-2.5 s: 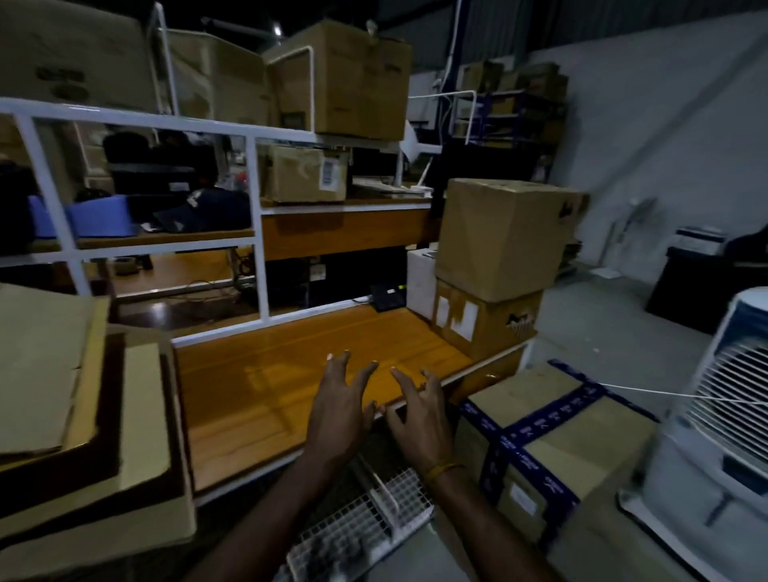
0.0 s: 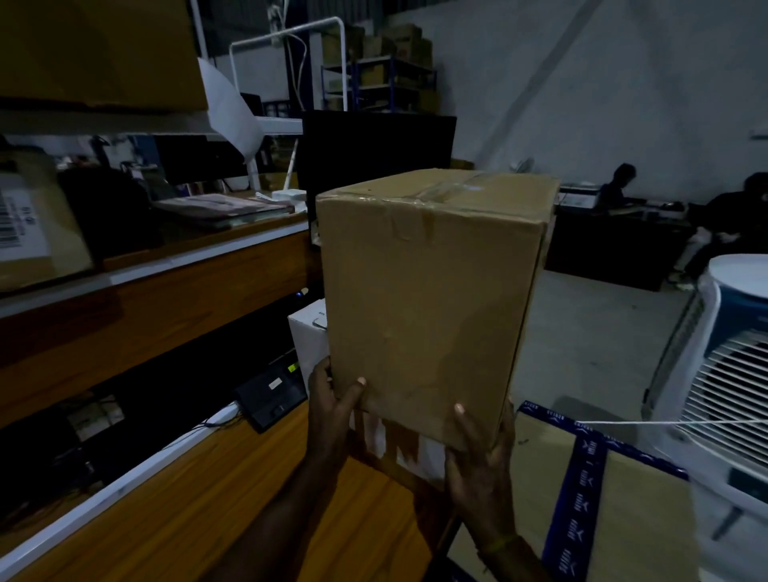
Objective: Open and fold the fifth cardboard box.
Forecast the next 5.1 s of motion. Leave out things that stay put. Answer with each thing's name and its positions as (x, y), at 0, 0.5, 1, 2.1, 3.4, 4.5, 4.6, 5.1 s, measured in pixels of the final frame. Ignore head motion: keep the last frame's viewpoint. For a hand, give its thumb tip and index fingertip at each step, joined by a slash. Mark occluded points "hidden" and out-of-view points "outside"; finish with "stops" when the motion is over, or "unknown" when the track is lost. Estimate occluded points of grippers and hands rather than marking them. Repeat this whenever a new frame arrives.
large plain cardboard box: (432, 306) (421, 329) (333, 441) hidden hidden hidden hidden hidden
right hand: (450, 450)/(460, 398) (761, 190)/outside outside outside outside outside unknown

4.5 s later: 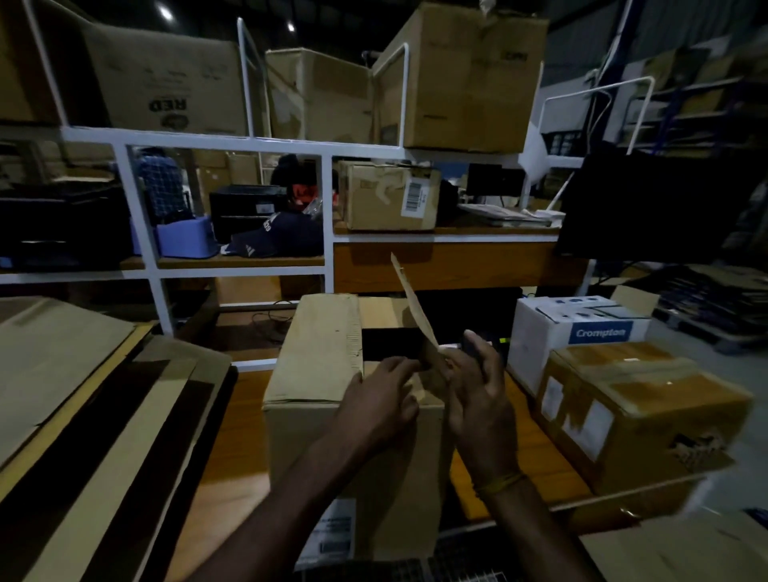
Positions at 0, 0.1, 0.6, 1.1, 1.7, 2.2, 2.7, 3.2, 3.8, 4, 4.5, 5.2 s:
large plain cardboard box: (358, 414) (359, 411) (374, 405) (363, 400) (367, 407) (359, 414) (322, 402) (334, 399) (343, 412) (341, 415) (358, 433) (363, 419)
left hand: (416, 396)/(427, 359) (426, 391)/(439, 347) (439, 393)/(456, 376) (424, 400)/(427, 398) (341, 402)/(350, 378) (270, 390)/(262, 342) (233, 382)/(240, 368) (276, 369)/(289, 348) (318, 361)/(324, 299) (321, 330)/(312, 287) (308, 436)/(312, 392) (332, 410)/(344, 381)
right hand: (445, 379)/(447, 340) (456, 387)/(457, 337) (467, 393)/(485, 363) (460, 400)/(462, 383) (370, 402)/(364, 388) (292, 410)/(287, 342) (255, 398)/(245, 356) (302, 370)/(315, 344) (359, 337)/(364, 296) (370, 320)/(365, 298) (369, 415)/(370, 404) (380, 419)/(372, 398)

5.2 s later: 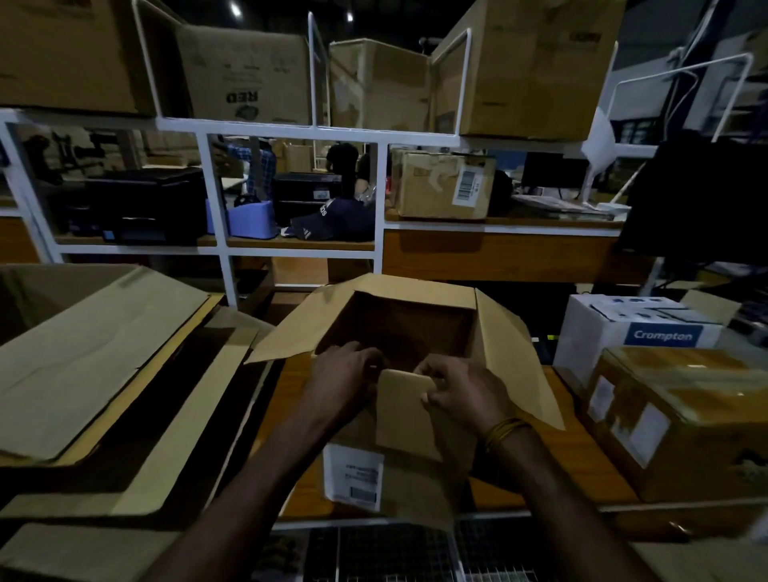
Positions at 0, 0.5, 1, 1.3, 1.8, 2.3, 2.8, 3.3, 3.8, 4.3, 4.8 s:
large plain cardboard box: (406, 390) (390, 375) (392, 378) (400, 361) (410, 339) (405, 358) (407, 364) (396, 371) (392, 392) (361, 463) outside
left hand: (378, 378)/(389, 354) (387, 351)/(390, 345) (382, 345)/(396, 312) (386, 326)/(399, 286) (385, 297)/(394, 261) (378, 306)/(382, 271) (377, 315)/(377, 277) (379, 334)/(367, 304) (368, 405)/(356, 368) (325, 469)/(312, 424) (5, 498)/outside
right hand: (422, 391)/(415, 371) (393, 348)/(400, 356) (415, 343)/(429, 306) (420, 322)/(429, 279) (436, 304)/(443, 267) (443, 304)/(447, 277) (440, 326)/(460, 291) (429, 334)/(458, 318) (434, 412)/(465, 389) (410, 481)/(444, 447) (159, 557)/(217, 520)

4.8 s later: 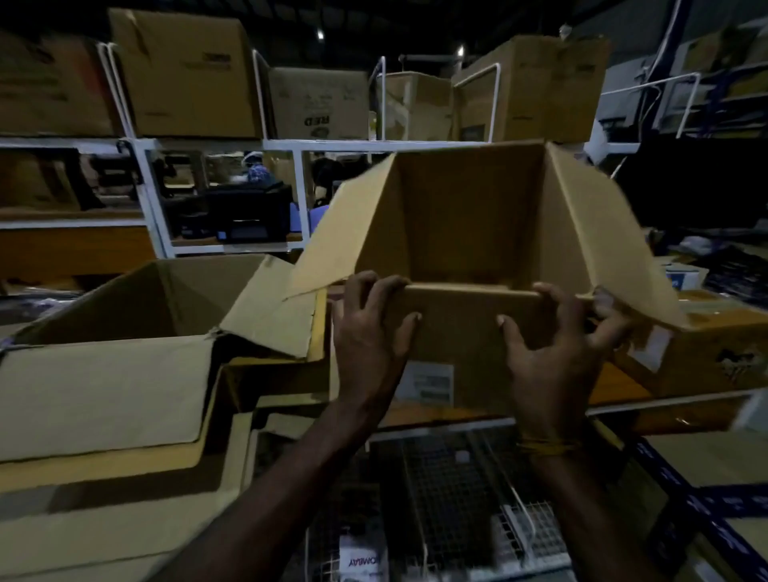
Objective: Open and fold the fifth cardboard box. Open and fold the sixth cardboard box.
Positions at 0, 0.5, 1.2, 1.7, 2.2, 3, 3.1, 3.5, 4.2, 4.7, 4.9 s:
large plain cardboard box: (468, 276) (310, 164) (130, 188) (169, 261) (193, 310) (270, 272) stops
small brown taped box with white labels: (702, 346) (702, 346) (702, 346) (702, 346) (702, 346) (702, 346) (702, 346) (702, 346) (702, 346) (702, 346) (685, 346)
left hand: (409, 314)/(393, 281) (97, 289)/(54, 246) outside outside (83, 356)/(74, 326) (353, 377)/(343, 341) (404, 380)/(394, 342) (564, 404)/(560, 360) (635, 360)/(639, 324) (651, 335)/(655, 304) (656, 331)/(658, 301)
right hand: (498, 320)/(537, 290) (211, 286)/(223, 235) (18, 288)/(11, 244) (59, 296)/(92, 258) (138, 364)/(165, 324) (366, 384)/(372, 347) (415, 385)/(423, 348) (582, 410)/(591, 377) (650, 367)/(662, 340) (665, 333)/(676, 321) (667, 335)/(685, 322)

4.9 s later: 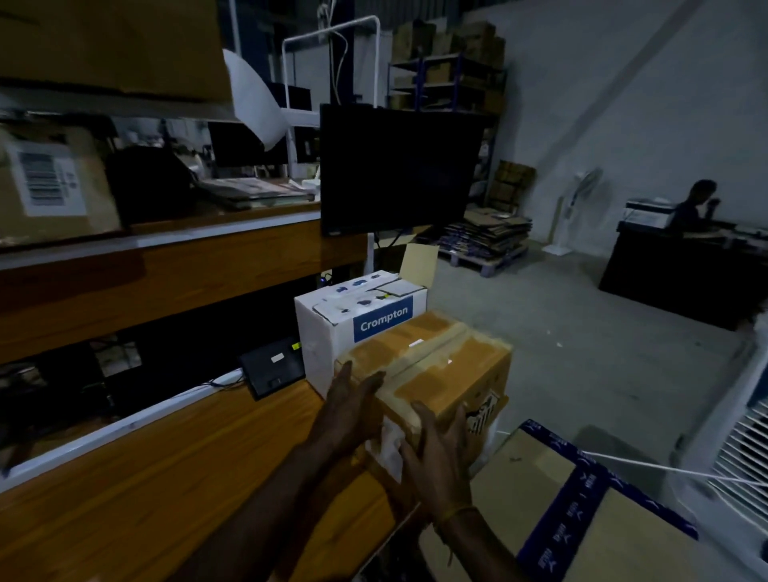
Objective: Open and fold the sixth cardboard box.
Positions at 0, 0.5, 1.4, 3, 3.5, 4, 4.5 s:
small brown taped box with white labels: (426, 390) (423, 391) (246, 524) outside outside (64, 574) (79, 540)
left hand: (386, 423)/(380, 368) (384, 404)/(376, 368) outside outside outside unknown
right hand: (399, 434)/(416, 400) (387, 430)/(412, 396) outside outside outside unknown

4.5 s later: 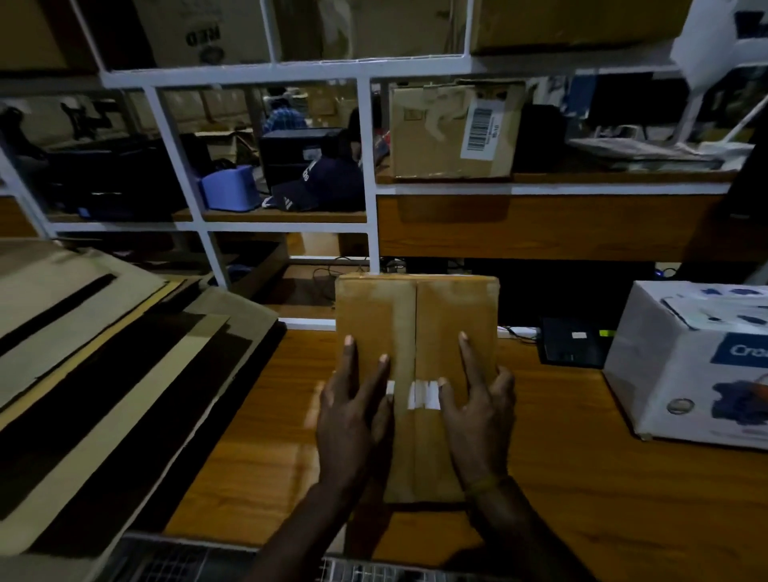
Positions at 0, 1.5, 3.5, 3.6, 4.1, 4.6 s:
small brown taped box with white labels: (416, 384) (384, 372) (397, 384) (399, 384) (405, 374) (387, 383)
left hand: (392, 396)/(384, 351) (374, 418)/(374, 382) (453, 411)/(474, 394) (436, 419)/(455, 400) (350, 418)/(355, 373) (302, 396)/(299, 358)
right hand: (444, 378)/(466, 334) (404, 411)/(419, 380) (470, 421)/(477, 396) (463, 427)/(473, 395) (380, 405)/(382, 355) (324, 408)/(311, 354)

